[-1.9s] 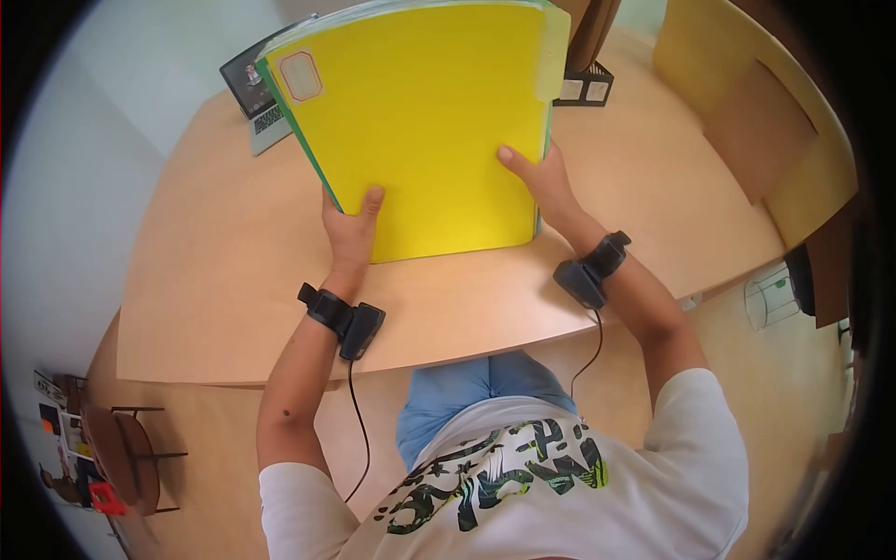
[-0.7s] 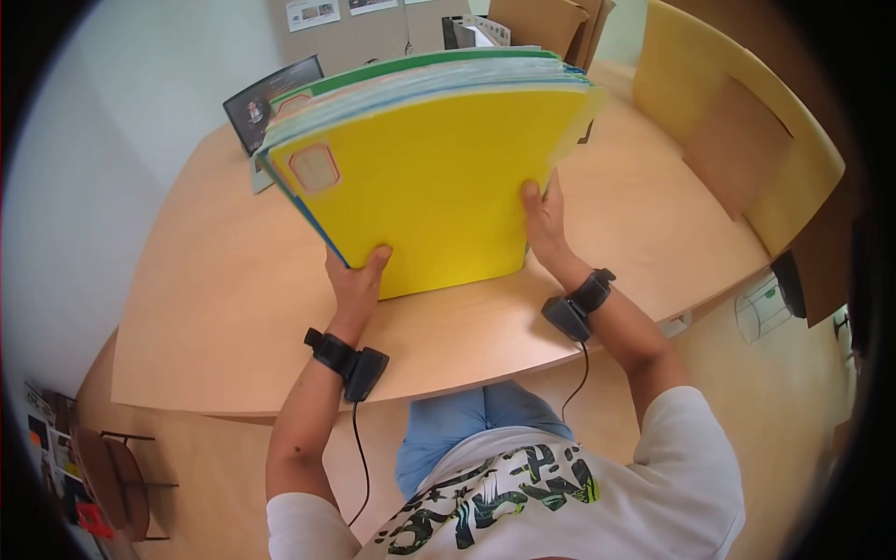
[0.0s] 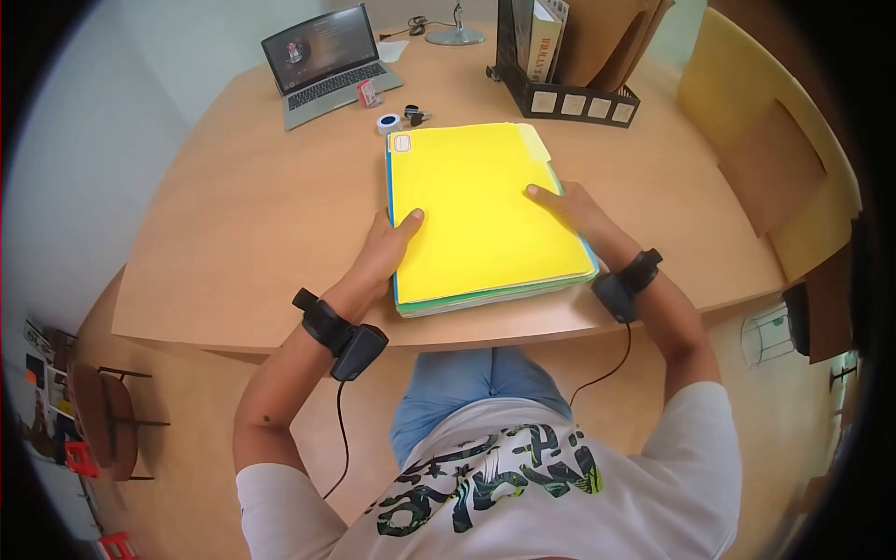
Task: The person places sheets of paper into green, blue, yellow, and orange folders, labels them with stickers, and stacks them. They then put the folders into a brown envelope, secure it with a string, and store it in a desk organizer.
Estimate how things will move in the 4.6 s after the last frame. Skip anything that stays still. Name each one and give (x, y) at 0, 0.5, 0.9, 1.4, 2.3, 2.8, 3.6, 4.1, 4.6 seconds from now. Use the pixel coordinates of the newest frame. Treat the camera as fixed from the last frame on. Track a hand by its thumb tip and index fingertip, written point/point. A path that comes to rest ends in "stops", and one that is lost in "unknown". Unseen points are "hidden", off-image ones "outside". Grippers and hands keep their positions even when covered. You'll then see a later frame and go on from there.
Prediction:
stack of colored folders: (483, 217) (529, 220) (531, 214) (531, 221) (478, 231) (446, 229) stops
yellow folder: (483, 213) (536, 209) (551, 202) (553, 210) (488, 221) (454, 225) (447, 233) (451, 222) (443, 213)
left hand: (421, 213)/(414, 209) (459, 213)/(442, 186) (558, 284)/(541, 233) (552, 285)/(531, 243) (435, 280)/(422, 238) (448, 306)/(422, 245) (433, 144)/(417, 123) (416, 138)/(415, 134) (409, 128)/(410, 128)
right hand: (529, 192)/(531, 200) (596, 191)/(601, 197) (638, 247)/(628, 243) (630, 252)/(621, 236) (545, 213)/(541, 201) (548, 213)/(536, 205) (520, 191)/(521, 191) stops

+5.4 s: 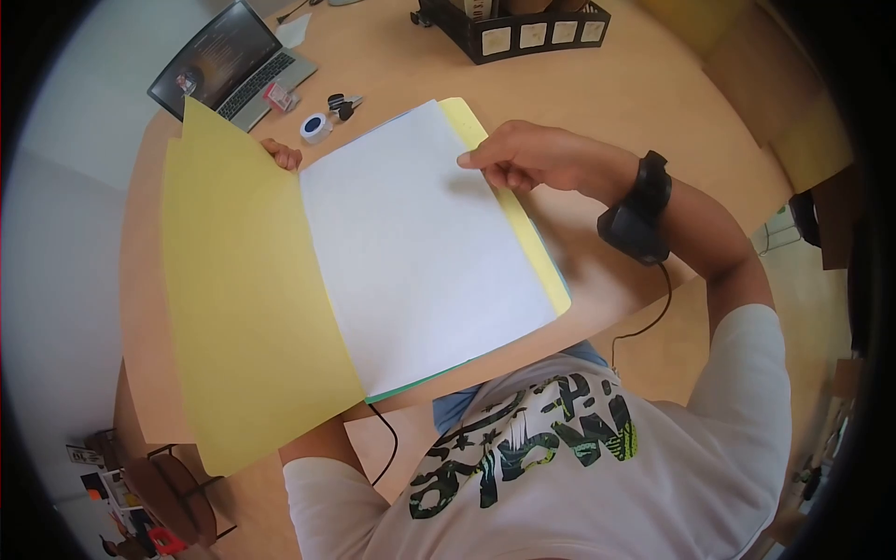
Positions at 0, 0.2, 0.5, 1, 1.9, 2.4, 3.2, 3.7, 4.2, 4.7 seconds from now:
stack of colored folders: (437, 259) (437, 259) (437, 259) (437, 259) (465, 233) (500, 219) (514, 221) stops
yellow folder: (329, 273) (327, 272) (390, 250) (315, 265) (306, 284) stops
blue folder: hidden hidden hidden (465, 229) (459, 231) (496, 219) (517, 218) stops
white sheet of paper: (423, 252) (421, 225) (554, 122) (626, 135) (675, 132) stops
left hand: (244, 148)/(265, 143) (260, 137)/(281, 134) (272, 134)/(290, 138) (247, 205)/(236, 203) (369, 232)/(351, 218) (418, 236)/(392, 202) (469, 136)/(440, 107) (472, 151)/(437, 113) (483, 160)/(449, 111) (483, 159)/(450, 110)
right hand: (467, 164)/(493, 179) (475, 151)/(495, 165) (610, 104)/(606, 110) (667, 120)/(670, 120) (615, 180)/(588, 166) (645, 202)/(629, 181) (679, 163)/(661, 156) (545, 97)/(530, 90) (559, 88)/(541, 82) (564, 72)/(537, 79)

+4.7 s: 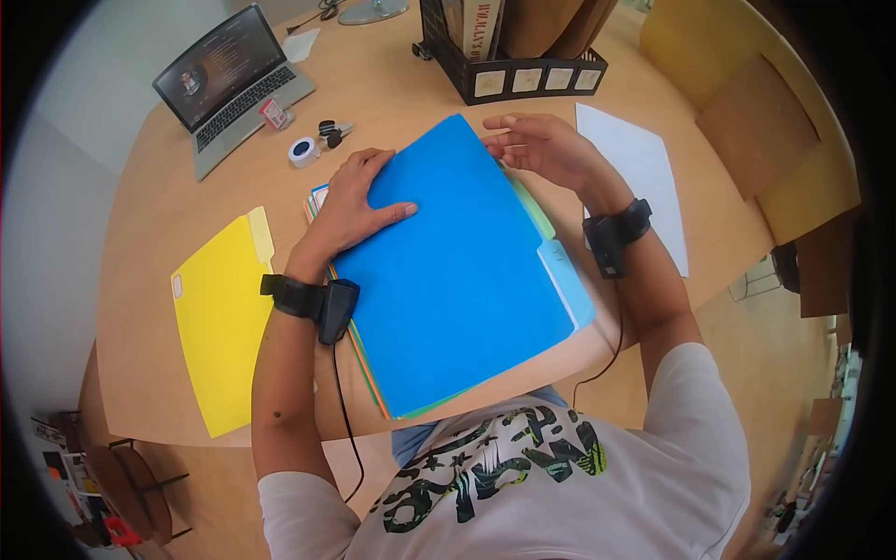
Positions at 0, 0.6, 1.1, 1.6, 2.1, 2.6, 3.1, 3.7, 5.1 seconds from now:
stack of colored folders: (448, 273) (448, 273) (448, 273) (448, 273) (448, 273) (448, 273) (448, 273) (428, 275) (450, 275)
blue folder: (448, 266) (411, 285) (376, 294) (400, 266) (255, 249) (230, 328) (248, 330) (229, 337) (229, 337)
green folder: hidden hidden hidden hidden (451, 261) (451, 261) (451, 261) (426, 271) (400, 263)
white sheet of paper: hidden (476, 244) (448, 271) (603, 173) (631, 188) (630, 189) (628, 183) (636, 196) (636, 196)
left hand: (414, 208)/(392, 154) (309, 151)/(321, 146) (295, 153)/(310, 158) (288, 139)/(307, 134) (125, 171)/(138, 174) (167, 247)/(160, 249) (231, 243)/(215, 216) (293, 232)/(276, 182) (282, 159)/(298, 161)
right hand: (511, 117)/(485, 124) (489, 135)/(474, 141) (500, 237)/(513, 234) (664, 182)/(662, 184) (678, 198)/(681, 187) (593, 225)/(607, 179) (600, 233)/(596, 195) (541, 308)/(541, 243) (534, 203)/(514, 190)

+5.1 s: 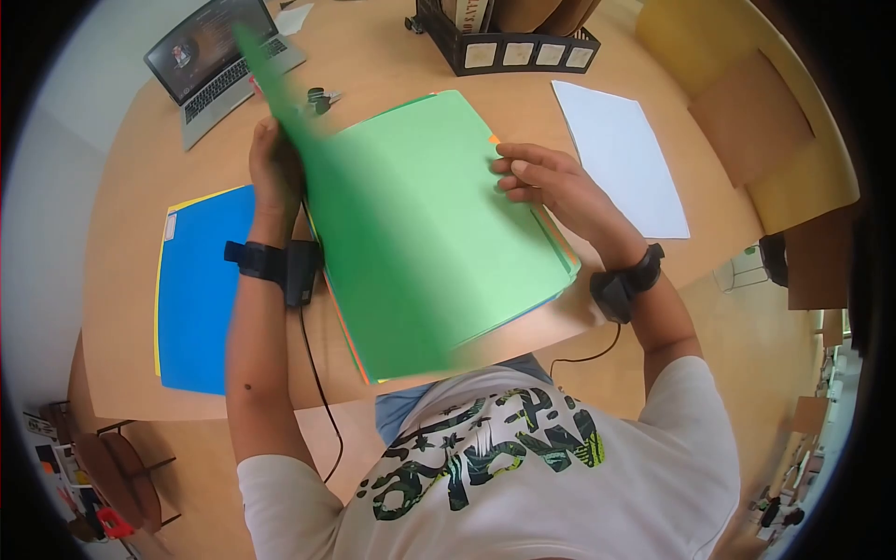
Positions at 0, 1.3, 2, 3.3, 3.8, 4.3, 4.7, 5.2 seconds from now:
green folder: (385, 231) (360, 227) (427, 233) (226, 272) (237, 287) (216, 284) (205, 277) (205, 277)
white sheet of paper: hidden (394, 276) (457, 115) (618, 156) (621, 147) stops
left hand: (272, 119)/(288, 121) (291, 118)/(311, 103) (304, 122)/(312, 128) (154, 217)/(137, 218) (186, 228)/(172, 195) (277, 311)/(283, 232) (350, 158)/(329, 103) (359, 129)/(352, 122)
right hand: (520, 163)/(501, 153) (310, 96)/(318, 122) (486, 208)/(472, 188) (664, 161)/(668, 156) (572, 168)/(568, 158) (530, 180)/(522, 176) (528, 196)/(524, 198) (531, 214)/(523, 211)

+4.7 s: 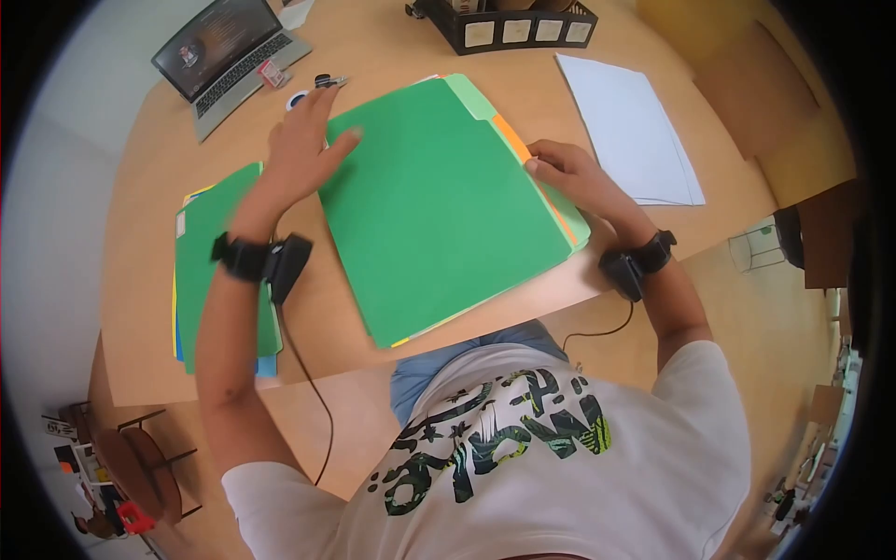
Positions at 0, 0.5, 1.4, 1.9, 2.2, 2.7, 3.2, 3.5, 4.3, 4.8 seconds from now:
stack of colored folders: (441, 210) (437, 205) (439, 199) (442, 169) (447, 167) stops
green folder: (441, 210) (437, 203) (441, 192) (445, 158) (448, 152) (450, 153) (451, 151) (441, 137) (437, 144) (430, 142)
left hand: (354, 136)/(331, 87) (363, 111)/(357, 106) (322, 164)/(316, 157) (342, 105)/(331, 92) (392, 71)/(383, 57) (402, 90)/(384, 66) (401, 82)/(381, 55) (377, 69)/(368, 58) (363, 66)/(361, 57) (338, 60)/(343, 59)
right hand: (529, 163)/(526, 168) (534, 181)/(527, 179) (542, 180)/(523, 156) (536, 129)/(525, 113) (507, 79)/(496, 63) (495, 69)/(486, 71) (466, 58)/(463, 71) (468, 26)/(445, 55) (467, 45)/(448, 78) (480, 119)/(470, 119)

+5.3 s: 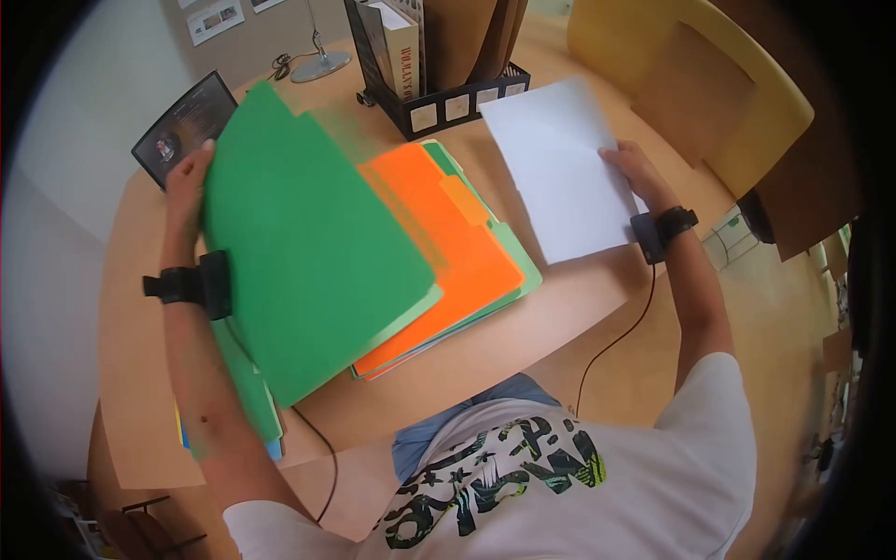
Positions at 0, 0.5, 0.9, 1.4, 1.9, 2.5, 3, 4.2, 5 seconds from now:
green folder: (308, 245) (207, 348) (231, 362) (218, 360) stops
orange folder: (434, 252) (434, 252) (434, 252) (415, 253) (417, 247) (362, 255) (332, 277) (237, 356) (209, 346)
white sheet of paper: hidden hidden hidden hidden (476, 302) (476, 302) (406, 256) (576, 173) (571, 173)
left hand: (209, 145)/(219, 161) (155, 279)/(145, 286) (196, 322)/(188, 293) (353, 201)/(328, 165) (360, 196)/(330, 174) (277, 182)/(289, 182) (267, 180)/(281, 189) (204, 298)/(185, 269) (369, 233)/(344, 172)
right hand: (600, 149)/(594, 151) (614, 159)/(622, 147) (585, 173)/(579, 166) (479, 185)/(465, 178) (466, 165)/(449, 166) (456, 174)/(453, 165) (452, 220)/(450, 211) (624, 168)/(628, 151) (517, 194)/(497, 181)

